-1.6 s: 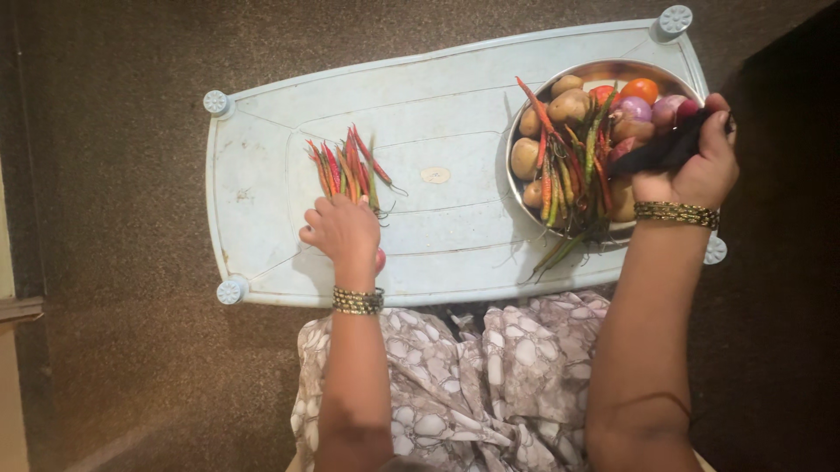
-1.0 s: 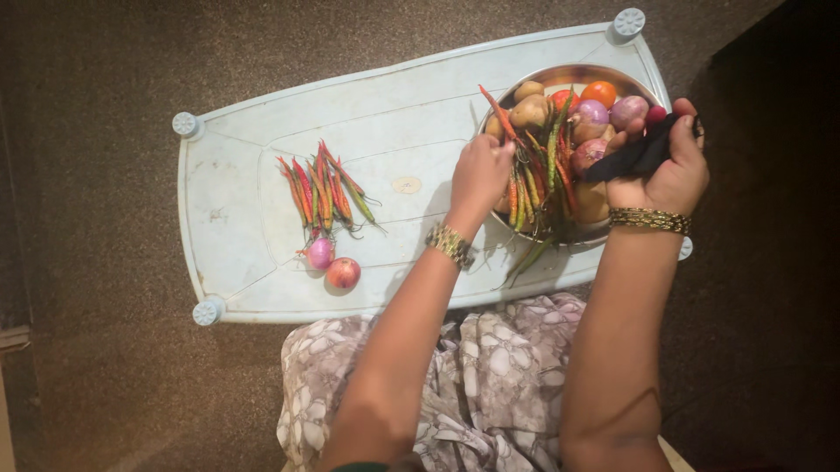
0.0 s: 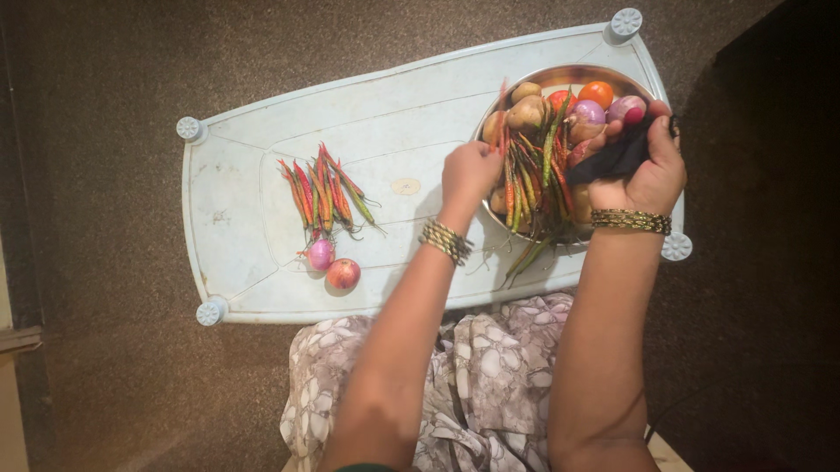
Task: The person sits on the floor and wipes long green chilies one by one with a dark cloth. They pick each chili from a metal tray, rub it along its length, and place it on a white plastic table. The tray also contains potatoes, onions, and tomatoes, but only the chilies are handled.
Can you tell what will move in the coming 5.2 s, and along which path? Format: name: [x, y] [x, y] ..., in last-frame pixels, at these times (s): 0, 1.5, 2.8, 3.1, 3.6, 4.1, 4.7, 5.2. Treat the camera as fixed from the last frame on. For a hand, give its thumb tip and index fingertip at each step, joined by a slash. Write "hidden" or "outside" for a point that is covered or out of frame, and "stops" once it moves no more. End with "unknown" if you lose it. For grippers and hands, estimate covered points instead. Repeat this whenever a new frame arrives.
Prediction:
dark cloth: [614, 155] [471, 223] [459, 211] [465, 208] [487, 187] [485, 191] [465, 207] [495, 191]
pair of red chilies: [501, 118] [460, 183] [450, 187] [455, 190] [468, 209] [455, 194] [448, 186] [449, 196]
left hand: [496, 154]/[493, 165] [463, 240]/[469, 243] [457, 222]/[463, 224] [463, 230]/[461, 225] [478, 233]/[470, 241] [464, 220]/[469, 236] [451, 218]/[453, 234] [456, 222]/[464, 236]
right hand: [669, 119]/[656, 110] [475, 194]/[471, 185] [445, 214]/[445, 206] [455, 209]/[451, 207] [478, 179]/[475, 185] [503, 163]/[486, 173] [453, 183]/[451, 191] [519, 165]/[493, 173]

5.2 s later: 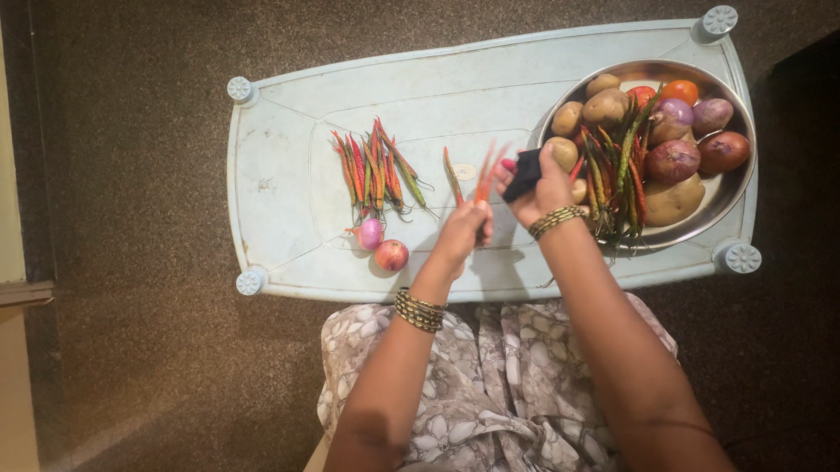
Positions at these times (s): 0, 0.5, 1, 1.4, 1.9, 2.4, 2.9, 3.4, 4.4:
dark cloth: [522, 174] [474, 190] [491, 196] [511, 189] [538, 168] [481, 164] [547, 131] [462, 192] [486, 188]
pair of red chilies: [487, 176] [476, 168] [491, 173] [503, 195] [518, 191] [479, 163] [466, 165] [455, 163] [488, 170]
left hand: [481, 204]/[488, 219] [473, 212]/[468, 207] [486, 213]/[481, 215] [501, 219]/[491, 224] [505, 224]/[494, 227] [477, 207]/[471, 212] [466, 197]/[465, 213] [457, 194]/[463, 208] [481, 217]/[478, 220]
right hand: [552, 148]/[523, 155] [468, 190]/[459, 187] [483, 176]/[475, 176] [509, 160]/[504, 161] [556, 137]/[537, 141] [474, 175]/[466, 189] [542, 141]/[537, 145] [474, 187]/[456, 186] [483, 174]/[474, 178]

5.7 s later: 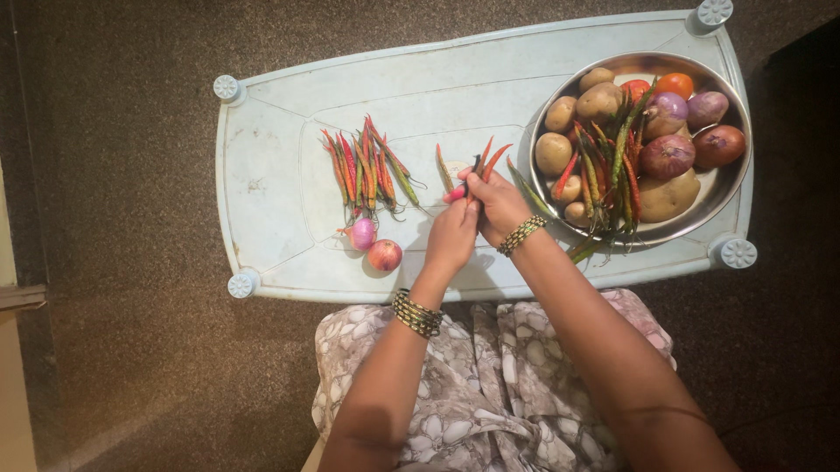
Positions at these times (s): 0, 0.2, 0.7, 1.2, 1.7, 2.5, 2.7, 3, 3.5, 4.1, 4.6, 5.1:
dark cloth: [475, 177] [480, 177] [506, 171] [518, 165] [466, 173] [506, 168] [520, 164] [511, 174] [465, 174] [488, 173] [509, 168] [512, 165]
pair of red chilies: [484, 168] [488, 170] [495, 188] [491, 172] [480, 161] [495, 188] [502, 185] [494, 175] [480, 162] [493, 170] [496, 186] [485, 169]
left hand: [474, 203]/[473, 212] [477, 203]/[475, 214] [487, 207]/[480, 221] [479, 202]/[479, 218] [466, 202]/[467, 206] [488, 207]/[480, 218] [489, 209]/[480, 220] [483, 203]/[480, 217] [468, 200]/[468, 205] [481, 204]/[479, 215] [487, 207]/[479, 219] [477, 201]/[476, 216]
right hand: [472, 175]/[465, 177] [476, 170]/[469, 172] [503, 152]/[498, 153] [544, 134]/[523, 137] [465, 179]/[456, 181] [503, 152]/[500, 153] [518, 146]/[514, 145] [526, 139]/[505, 151] [464, 180]/[455, 185] [487, 167]/[480, 168] [508, 149]/[504, 149] [527, 136]/[511, 140]

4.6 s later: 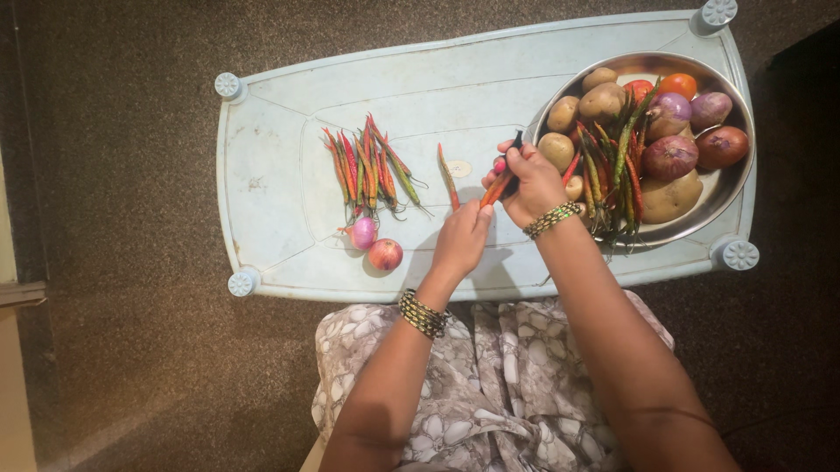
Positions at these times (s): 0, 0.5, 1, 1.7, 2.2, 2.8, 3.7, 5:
dark cloth: [511, 168] [513, 165] [467, 170] [489, 167] [514, 167] [480, 205] [508, 169] [573, 141]
pair of red chilies: [497, 186] [487, 169] [479, 161] [494, 169] [499, 187] [479, 162] [495, 186] [484, 168]
left hand: [488, 207]/[480, 218] [477, 200]/[477, 216] [469, 200]/[469, 203] [484, 203]/[480, 214] [491, 208]/[483, 219] [467, 201]/[468, 204] [487, 206]/[478, 215] [469, 192]/[474, 208]
right hand: [509, 149]/[505, 149] [528, 135]/[512, 140] [464, 182]/[456, 183] [488, 165]/[481, 165] [513, 148]/[506, 149] [469, 172]/[460, 178] [504, 151]/[499, 153] [607, 115]/[589, 115]

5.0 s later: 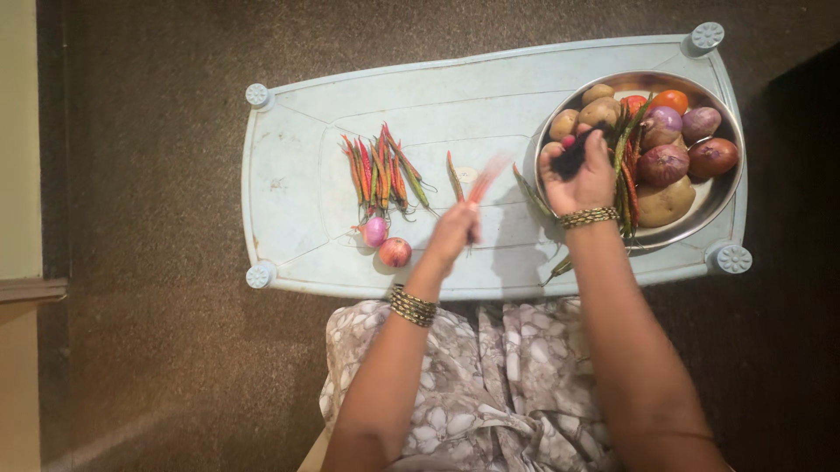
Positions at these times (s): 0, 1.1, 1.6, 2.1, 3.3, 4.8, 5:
dark cloth: [571, 156] [518, 229] [548, 196] [527, 194] [510, 196] [506, 172] [516, 168]
pair of red chilies: [486, 181] [365, 177] [376, 171] stops
orange-green chili: [455, 181] [455, 181] [455, 181] [450, 198] [467, 185] [494, 162] [505, 168]
long green chili: [532, 193] [532, 193] [532, 193] [513, 194] [493, 211] [503, 189] [513, 195]
left hand: [472, 205]/[476, 220] [365, 192]/[358, 199] [454, 206]/[443, 195] [482, 235]/[475, 216] [481, 215]/[486, 214] [497, 211]/[506, 205] [504, 216]/[513, 212]
right hand: [602, 132]/[585, 132] [517, 213]/[514, 211] [542, 199]/[548, 186] [535, 199]/[534, 200] [519, 204]/[520, 188] [498, 182]/[492, 181] [510, 176]/[501, 174]

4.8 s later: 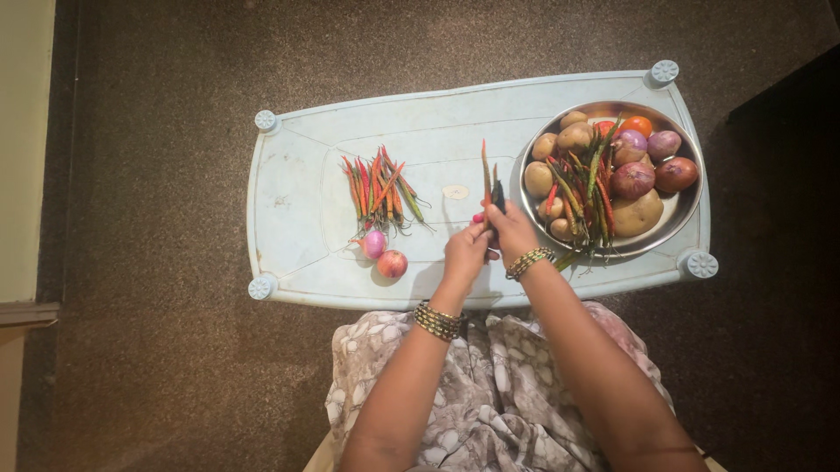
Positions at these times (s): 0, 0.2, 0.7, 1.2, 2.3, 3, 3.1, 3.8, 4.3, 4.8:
dark cloth: [497, 198] [507, 195] [503, 197] [480, 212] [525, 199] [499, 212] [505, 213] [535, 199] [479, 213] [490, 211]
orange-green chili: [487, 178] [496, 183] [490, 191] [472, 185] [518, 210] [502, 177] [507, 181] [520, 211] [479, 176] [491, 180]
long green chili: [495, 189] [503, 193] [499, 195] [475, 199] [520, 222] [492, 194] [498, 195] [520, 218] [482, 184] [497, 187]
left hand: [489, 232]/[498, 227] [496, 237]/[504, 233] [494, 242]/[497, 245] [475, 229]/[476, 233] [507, 254]/[503, 260] [489, 234]/[495, 247] [493, 234]/[500, 248] [499, 246]/[502, 260] [474, 228]/[475, 232] [484, 238]/[480, 240]
right hand: [490, 207]/[484, 207] [501, 201]/[493, 200] [497, 203]/[492, 203] [476, 218]/[467, 220] [540, 176]/[516, 184] [496, 198]/[486, 203] [500, 197]/[492, 199] [548, 178]/[531, 180] [475, 217]/[467, 213] [487, 208]/[478, 206]

